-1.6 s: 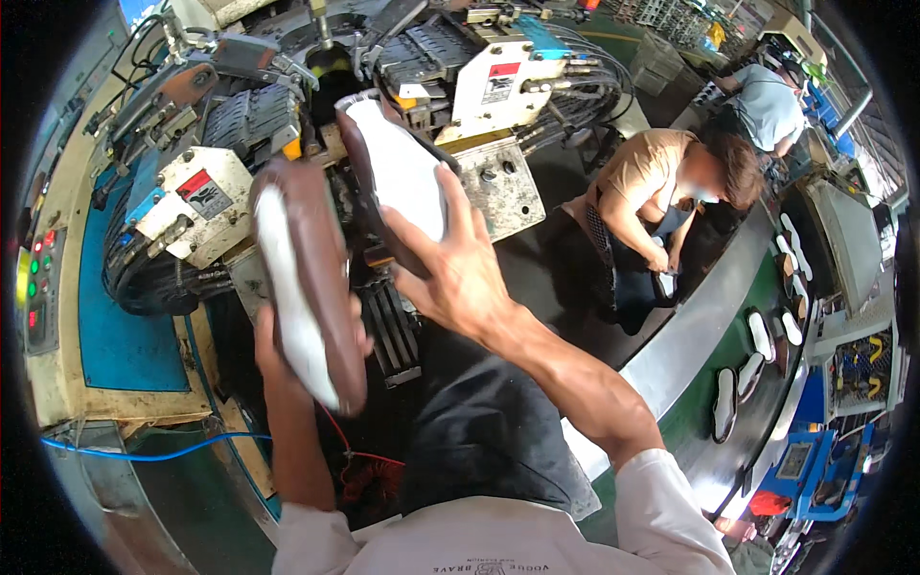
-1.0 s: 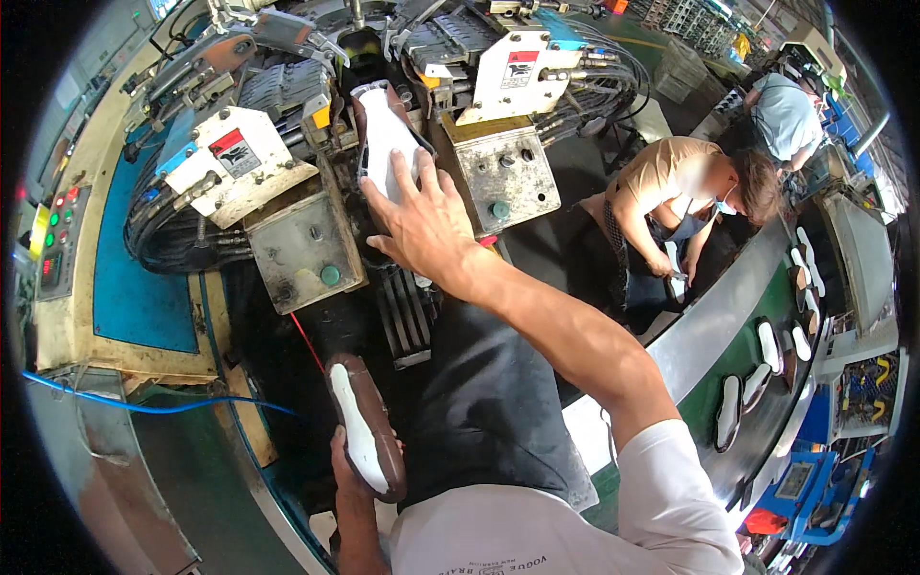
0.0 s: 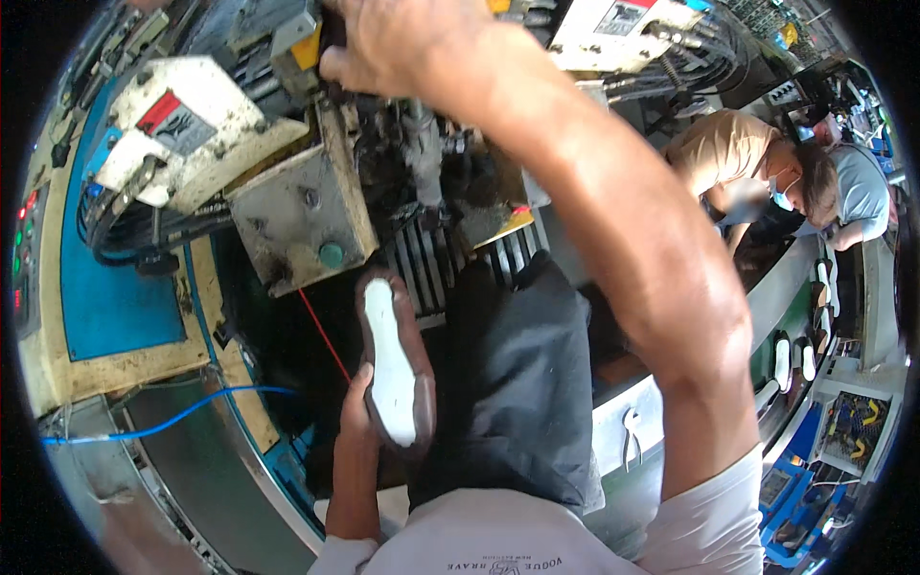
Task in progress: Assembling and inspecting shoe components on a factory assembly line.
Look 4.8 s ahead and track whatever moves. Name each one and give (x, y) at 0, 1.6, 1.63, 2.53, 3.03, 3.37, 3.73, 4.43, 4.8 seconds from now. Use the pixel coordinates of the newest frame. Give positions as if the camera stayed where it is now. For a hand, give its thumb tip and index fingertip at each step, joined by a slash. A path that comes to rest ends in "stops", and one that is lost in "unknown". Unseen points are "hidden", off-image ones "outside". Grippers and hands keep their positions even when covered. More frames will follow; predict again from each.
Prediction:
brown leather shoe with white insole: (394, 362) (448, 444) (440, 446) hidden hidden hidden hidden (171, 424) (171, 424)
brown leather shoe with white insole: (737, 301) (737, 301) (737, 301) (737, 301) (737, 301) (737, 301) (723, 390) (563, 458) (554, 463)
left hand: (366, 367)/(382, 347) (442, 465)/(411, 407) (432, 462)/(405, 407) (321, 350)/(319, 325) (497, 372)/(506, 357) (425, 358)/(432, 341) (469, 386)/(476, 370) (562, 375)/(569, 361) (546, 388)/(542, 355)
right hand: (328, 66)/outside (434, 429)/(463, 351) (427, 439)/(455, 363) (622, 397)/(613, 384) (630, 528)/(642, 527) (720, 419)/(748, 403) (690, 382)/(718, 364) (553, 445)/(592, 396) (558, 412)/(571, 369)

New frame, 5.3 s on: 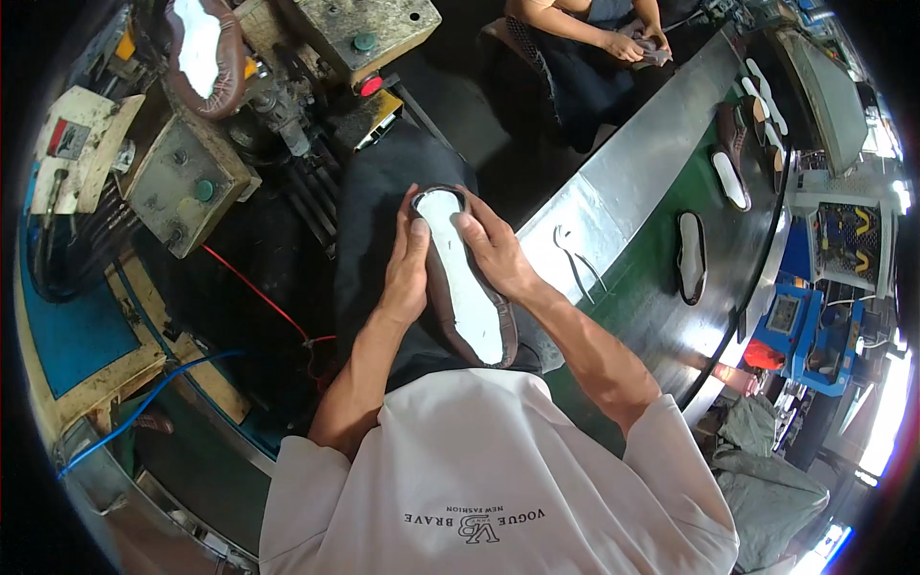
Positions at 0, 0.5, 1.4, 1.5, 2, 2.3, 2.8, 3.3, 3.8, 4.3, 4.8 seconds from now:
brown leather shoe with white insole: (203, 50) (203, 50) (136, 157) (130, 247) (150, 298) (175, 260) (195, 167) (181, 151) (241, 230) (240, 352) (204, 457)
brown leather shoe with white insole: (461, 276) (440, 249) outside (195, 2) (188, 18) (180, 16) outside outside stops
left hand: (419, 216)/(421, 190) (400, 191)/(399, 179) (123, 218)/(162, 160) (152, 340)/(163, 238) (165, 384)/(195, 293) (182, 335)/(214, 264) (212, 253)/(228, 213) (265, 241)/(215, 201) (291, 268)/(283, 215) (352, 335)/(271, 290) (231, 431)/(208, 439)
right hand: (461, 213)/(459, 190) (479, 333)/(443, 299) (232, 85)/(197, 37) (208, 86)/(183, 41) (206, 98)/(179, 53) (209, 90)/(181, 46) (164, 32)/outside (160, 81)/(170, 14) (345, 211)/(329, 203) (290, 284)/(303, 227) (358, 275)/(360, 264)

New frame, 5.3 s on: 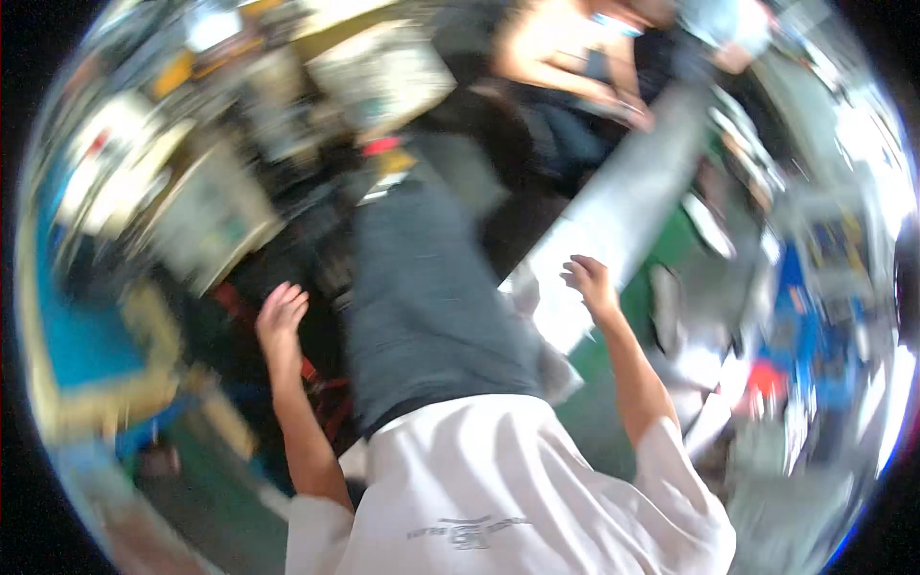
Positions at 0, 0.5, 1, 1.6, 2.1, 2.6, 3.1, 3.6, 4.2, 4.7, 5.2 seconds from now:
brown leather shoe with white insole: (666, 309) (666, 309) (639, 313) (462, 274) (444, 313) (438, 310) (444, 301) (454, 300) (472, 305) (456, 304) (454, 280)
left hand: (288, 299)/(286, 284) (381, 265)/(384, 256) (508, 283)/(512, 265) (417, 268)/(407, 215) (391, 248)/(395, 232) (415, 257)/(411, 227) (410, 270)/(412, 234) (429, 260)/(428, 229) (447, 259)/(439, 238) (447, 338)/(434, 300) (413, 249)/(398, 224)
right hand: (573, 267)/(570, 261) (654, 368)/(680, 359) (629, 320)/(635, 316) (468, 308)/(478, 270) (425, 260)/(429, 226) (420, 295)/(433, 234) (450, 290)/(444, 234) (428, 284)/(434, 224) (456, 261)/(451, 232) (474, 335)/(487, 285) (482, 357)/(459, 323)

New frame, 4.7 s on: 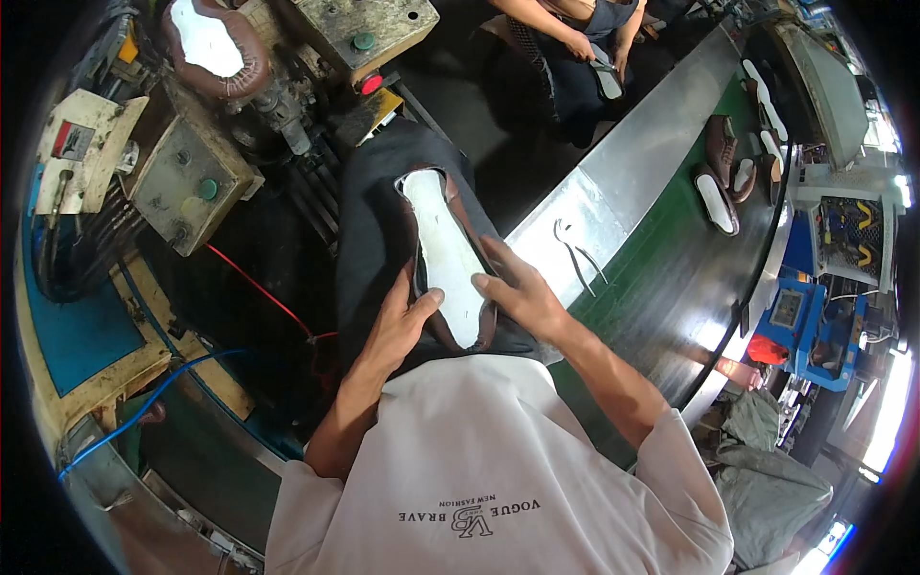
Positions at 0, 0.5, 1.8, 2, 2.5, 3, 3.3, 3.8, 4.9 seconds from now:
brown leather shoe with white insole: (214, 46) (214, 46) (197, 274) (248, 320) (307, 284) (318, 227) (302, 218) (356, 231) (344, 250)
brown leather shoe with white insole: (447, 259) (443, 231) (204, 16) (194, 21) (188, 10) outside outside (173, 18) (173, 18)
left hand: (440, 295)/(427, 252) (401, 197)/(384, 170) (154, 329)/(213, 251) (207, 342)/(257, 290) (261, 286)/(319, 259) (274, 220)/(329, 213) (263, 211)/(315, 199) (334, 229)/(346, 204) (378, 292)/(310, 234)
right hand: (469, 293)/(486, 235) (478, 317)/(451, 280) (236, 86)/(209, 45) (213, 112)/(195, 59) (200, 88)/(184, 43) (163, 44)/(161, 10) (143, 50)/(150, 13) (348, 130)/(342, 123) (341, 267)/(356, 209)

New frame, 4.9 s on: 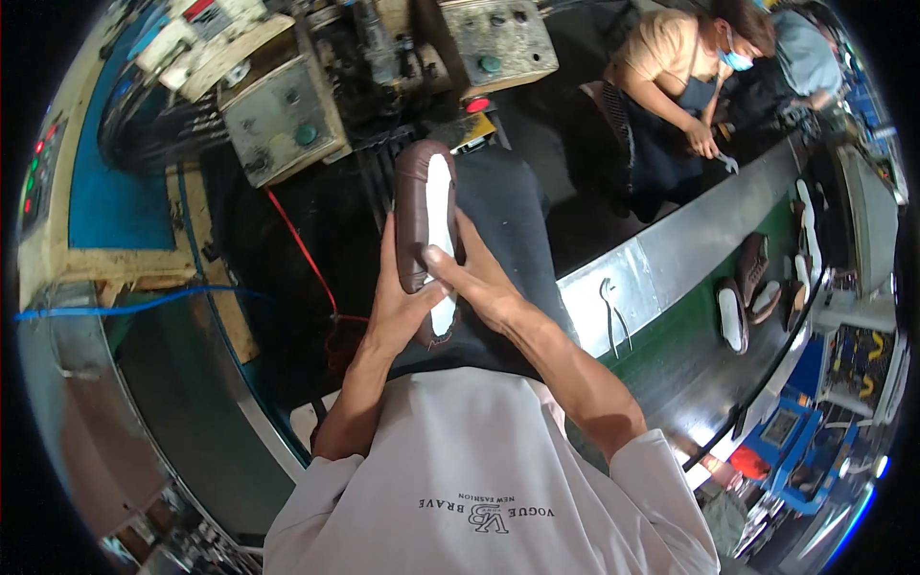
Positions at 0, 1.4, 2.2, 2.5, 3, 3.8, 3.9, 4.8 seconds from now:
brown leather shoe with white insole: (732, 316) (732, 316) (724, 309) (695, 338) (637, 267) (473, 258) (483, 259) (498, 252)
left hand: (445, 287)/(398, 216) (524, 236)/(532, 230) (296, 251)/(293, 237) (441, 204)/(447, 200) (609, 264)/(605, 220) (466, 236)/(455, 173) (472, 239)/(467, 172) (488, 211)/(486, 174)
right hand: (423, 253)/(442, 211) (563, 466)/(564, 466) (697, 320)/(716, 303) (663, 340)/(684, 349) (602, 277)/(612, 260) (468, 289)/(507, 227) (467, 261)/(517, 198) (484, 236)/(512, 181)

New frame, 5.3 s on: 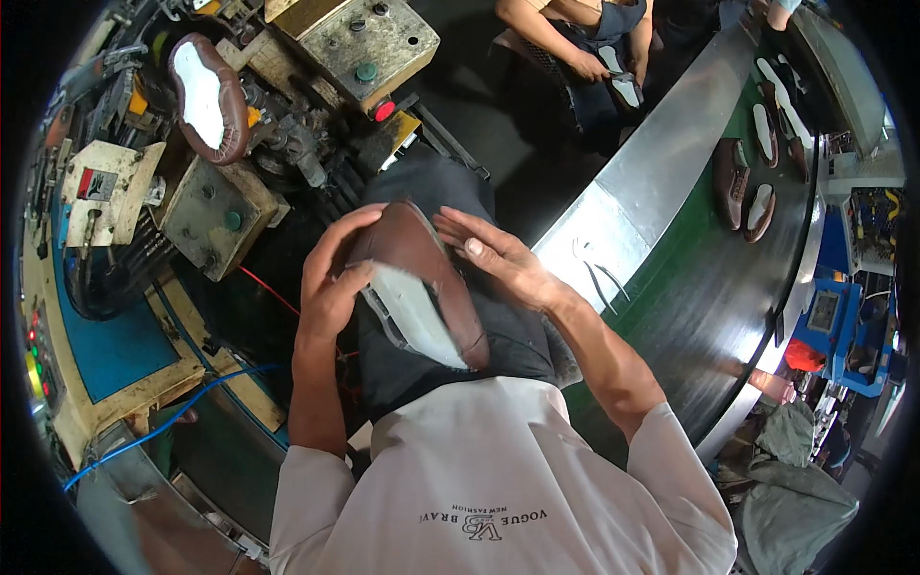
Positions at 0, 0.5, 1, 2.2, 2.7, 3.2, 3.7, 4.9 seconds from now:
brown leather shoe with white insole: (417, 287) (418, 294) (416, 294) (433, 283) (454, 288) (456, 283) (443, 281) (426, 269)
left hand: (377, 267)/(378, 215) (393, 294)/(391, 226) (386, 283)/(390, 224) (403, 221)/(407, 195) (412, 228)/(424, 203) (433, 229)/(429, 205) (445, 301)/(429, 260) (406, 261)/(386, 237)
right hand: (472, 243)/(444, 210) (448, 273)/(423, 219) (426, 295)/(402, 207) (407, 261)/(412, 192) (440, 243)/(445, 195) (441, 237)/(449, 199) (462, 293)/(481, 244) (484, 344)/(445, 318)

